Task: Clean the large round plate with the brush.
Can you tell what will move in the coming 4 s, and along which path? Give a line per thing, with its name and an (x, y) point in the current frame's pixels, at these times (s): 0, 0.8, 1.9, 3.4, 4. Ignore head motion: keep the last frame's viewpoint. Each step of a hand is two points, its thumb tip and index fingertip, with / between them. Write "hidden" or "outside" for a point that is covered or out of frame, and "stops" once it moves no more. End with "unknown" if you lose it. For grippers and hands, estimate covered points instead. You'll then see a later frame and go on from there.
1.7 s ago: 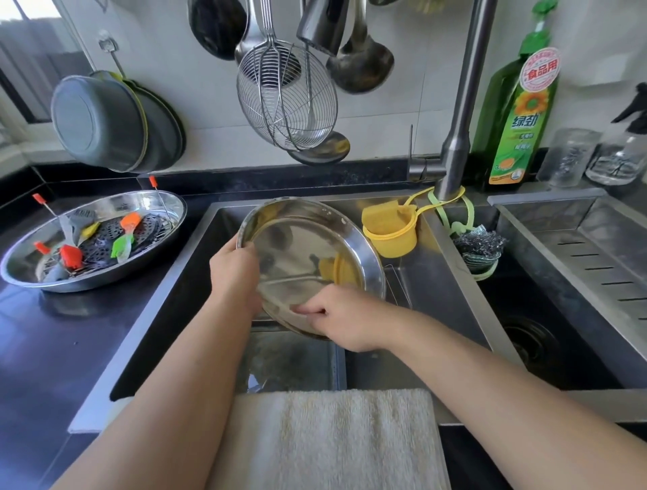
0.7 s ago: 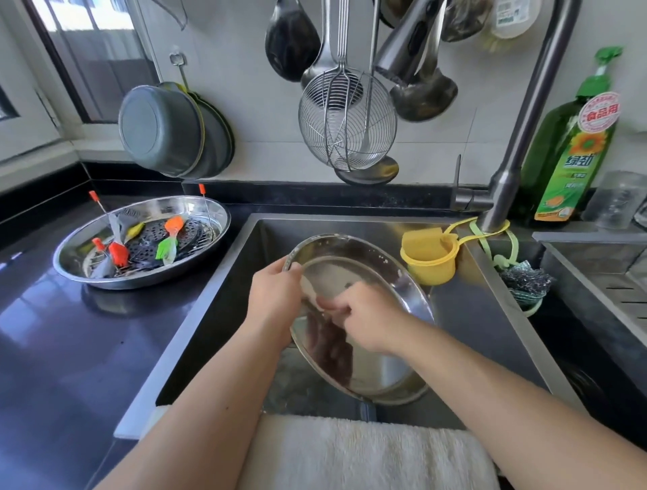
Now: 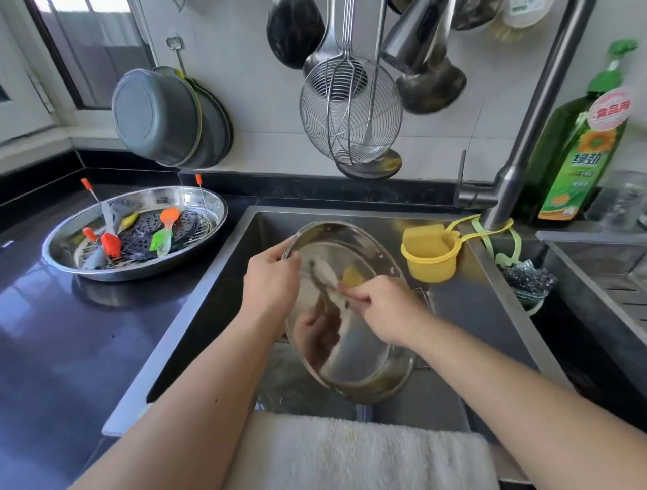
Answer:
large round steel plate: (349, 311) (345, 275) (339, 277) (345, 292) (336, 281)
small white scrub brush: (331, 280) (305, 301) (343, 256) (381, 283) (373, 261)
left hand: (295, 255)/(317, 240) (276, 268)/(286, 247) (271, 267)/(280, 255) (294, 253)/(313, 214) (277, 259)/(287, 226)
right hand: (350, 299)/(335, 289) (328, 318)/(305, 309) (367, 271)/(349, 261) (399, 298)/(388, 292) (387, 283)/(374, 267)

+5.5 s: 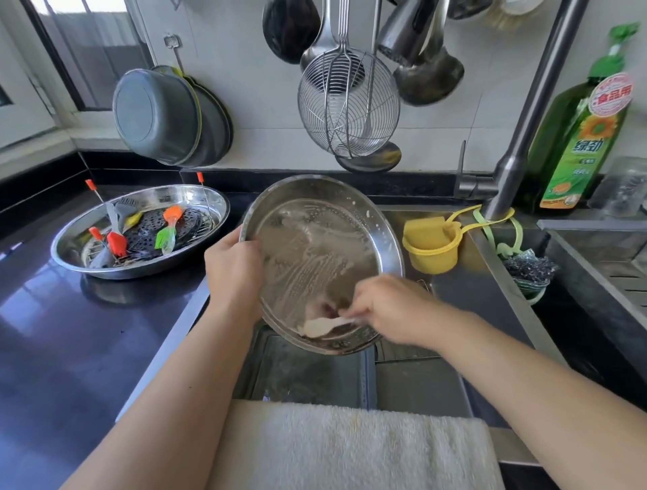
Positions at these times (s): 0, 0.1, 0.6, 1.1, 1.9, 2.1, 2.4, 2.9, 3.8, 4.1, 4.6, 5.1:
large round steel plate: (321, 265) (316, 255) (305, 258) (304, 254) (302, 255) (316, 249) (305, 248) (306, 249) (320, 280) (317, 275) (308, 264) (323, 281)
small white scrub brush: (326, 325) (345, 281) (339, 280) (355, 290) (330, 313) (376, 254) (327, 321) (366, 275) (382, 309) (390, 313) (426, 268) (385, 277)
left hand: (259, 255)/(274, 242) (251, 254)/(261, 240) (246, 250)/(258, 240) (246, 240)/(258, 220) (246, 249)/(256, 225) (257, 248)/(269, 231) (248, 253)/(262, 233) (250, 247)/(261, 218) (257, 263)/(282, 214) (257, 264)/(280, 203) (246, 266)/(269, 200) (257, 266)/(284, 206)
right hand: (350, 318)/(342, 317) (370, 282)/(361, 278) (361, 289)/(360, 286) (384, 309)/(374, 300) (361, 330)/(359, 333) (406, 282)/(397, 265) (364, 322)/(359, 328) (388, 293)/(378, 290) (424, 305)/(404, 307) (433, 318)/(415, 316) (469, 263)/(450, 272) (433, 275)/(408, 268)

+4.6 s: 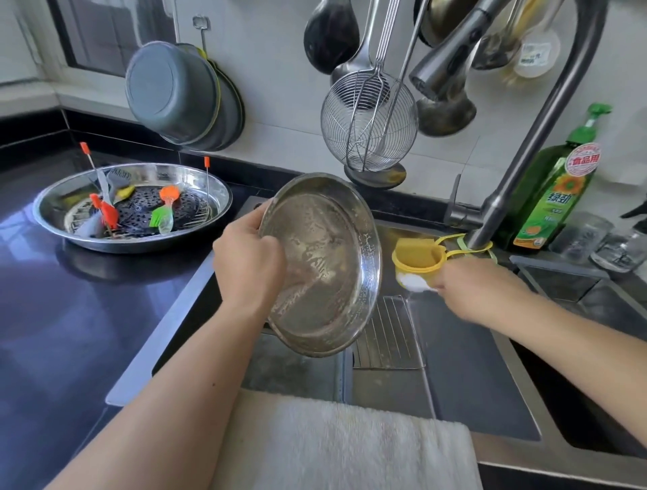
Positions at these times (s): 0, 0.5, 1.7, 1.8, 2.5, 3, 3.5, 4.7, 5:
large round steel plate: (319, 265) (331, 282) (327, 260) (329, 260) (347, 316) (366, 320) (349, 321) (379, 319) (362, 313)
small white scrub brush: (417, 284) (378, 287) (336, 339) (380, 298) (375, 248) (353, 239) (388, 289) (345, 239) (398, 235)
left hand: (259, 257)/(291, 198) (270, 259)/(303, 205) (264, 260)/(286, 196) (266, 260)/(289, 200) (304, 264)/(325, 254) (295, 277)/(318, 274) (291, 276)/(312, 274) (312, 278)/(341, 271) (293, 277)/(319, 269)
right hand: (456, 285)/(437, 291) (423, 291)/(400, 282) (364, 344)/(348, 343) (411, 307)/(392, 306) (410, 250)/(393, 241) (389, 232)/(373, 226) (437, 303)/(412, 301) (363, 235)/(374, 239) (417, 244)/(423, 259)

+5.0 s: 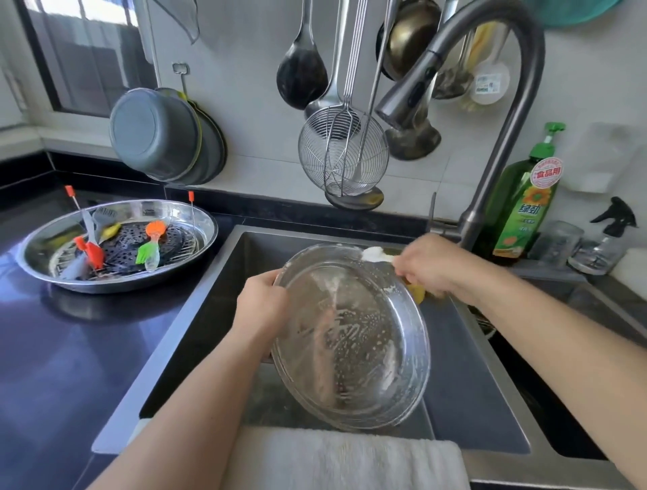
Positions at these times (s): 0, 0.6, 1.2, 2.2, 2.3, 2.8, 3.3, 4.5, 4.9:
large round steel plate: (350, 336) (362, 348) (366, 341) (353, 334) (347, 329) (345, 313) (346, 326) (356, 342) (357, 346)
small white scrub brush: (379, 257) (318, 253) (357, 246) (303, 262) (283, 284) (283, 344) (295, 371) (322, 269) (314, 268)
left hand: (280, 305)/(305, 296) (296, 313)/(326, 293) (297, 308)/(330, 280) (296, 295)/(316, 277) (276, 264)/(309, 267) (270, 292)/(287, 274) (276, 296)/(295, 285) (300, 316)/(333, 270) (296, 318)/(333, 279)
right hand: (399, 264)/(405, 278) (345, 278)/(331, 246) (372, 277)/(366, 245) (324, 292)/(311, 266) (309, 313)/(290, 291) (319, 356)/(289, 342) (333, 374)/(302, 365) (340, 265)/(341, 277) (333, 248)/(342, 262)

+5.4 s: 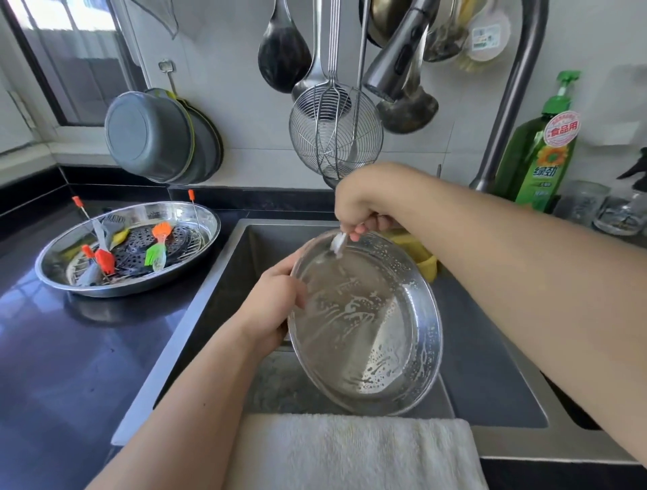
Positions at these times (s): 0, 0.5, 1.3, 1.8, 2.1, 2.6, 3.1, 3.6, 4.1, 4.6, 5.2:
large round steel plate: (365, 322) (355, 283) (357, 272) (355, 298) (337, 325) (340, 327) (338, 308) (331, 316) (332, 321) (327, 292) (319, 280)
small white scrub brush: (340, 241) (297, 306) (289, 279) (326, 238) (349, 245) (374, 266) (409, 248) (385, 301) (383, 360) (390, 313) (330, 320)
left hand: (302, 309)/(337, 245) (283, 250)/(301, 242) (285, 246)/(300, 231) (278, 259)/(295, 245) (290, 272)/(308, 254) (287, 277)/(308, 258) (275, 278)/(293, 257) (277, 280)/(297, 249) (270, 284)/(293, 247) (265, 276)/(285, 227) (255, 278)/(271, 244)
right hand: (348, 229)/(355, 243) (311, 297)/(322, 298) (303, 291)/(312, 304) (358, 236)/(349, 230) (392, 226)/(392, 231) (422, 258)/(403, 256) (448, 244)/(439, 248) (424, 298)/(417, 300) (430, 340)/(398, 352) (434, 323)/(411, 320) (361, 325)/(340, 316)

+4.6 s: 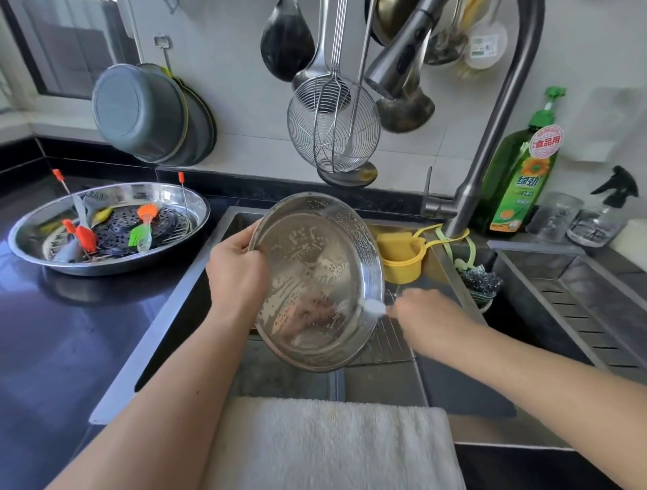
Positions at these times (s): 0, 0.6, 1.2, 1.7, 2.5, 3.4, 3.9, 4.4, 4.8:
large round steel plate: (316, 282) (309, 270) (330, 285) (325, 285) (328, 288) (334, 346) (342, 348) (346, 320) (307, 308)
small white scrub brush: (375, 307) (317, 311) (279, 275) (344, 239) (324, 253) (376, 279) (385, 263) (396, 245) (395, 244)
left hand: (256, 263)/(279, 215) (246, 264)/(263, 232) (267, 262)/(280, 243) (267, 254)/(278, 221) (267, 265)/(282, 242) (275, 334)/(285, 320) (271, 341)/(279, 329) (332, 308)/(316, 303) (308, 278)/(295, 290)
right hand: (417, 319)/(395, 315) (347, 317)/(327, 307) (300, 288)/(292, 291) (371, 256)/(357, 246) (349, 270)/(328, 256) (395, 292)/(377, 278) (400, 282)/(387, 262) (409, 267)/(401, 246) (408, 268)/(402, 246)

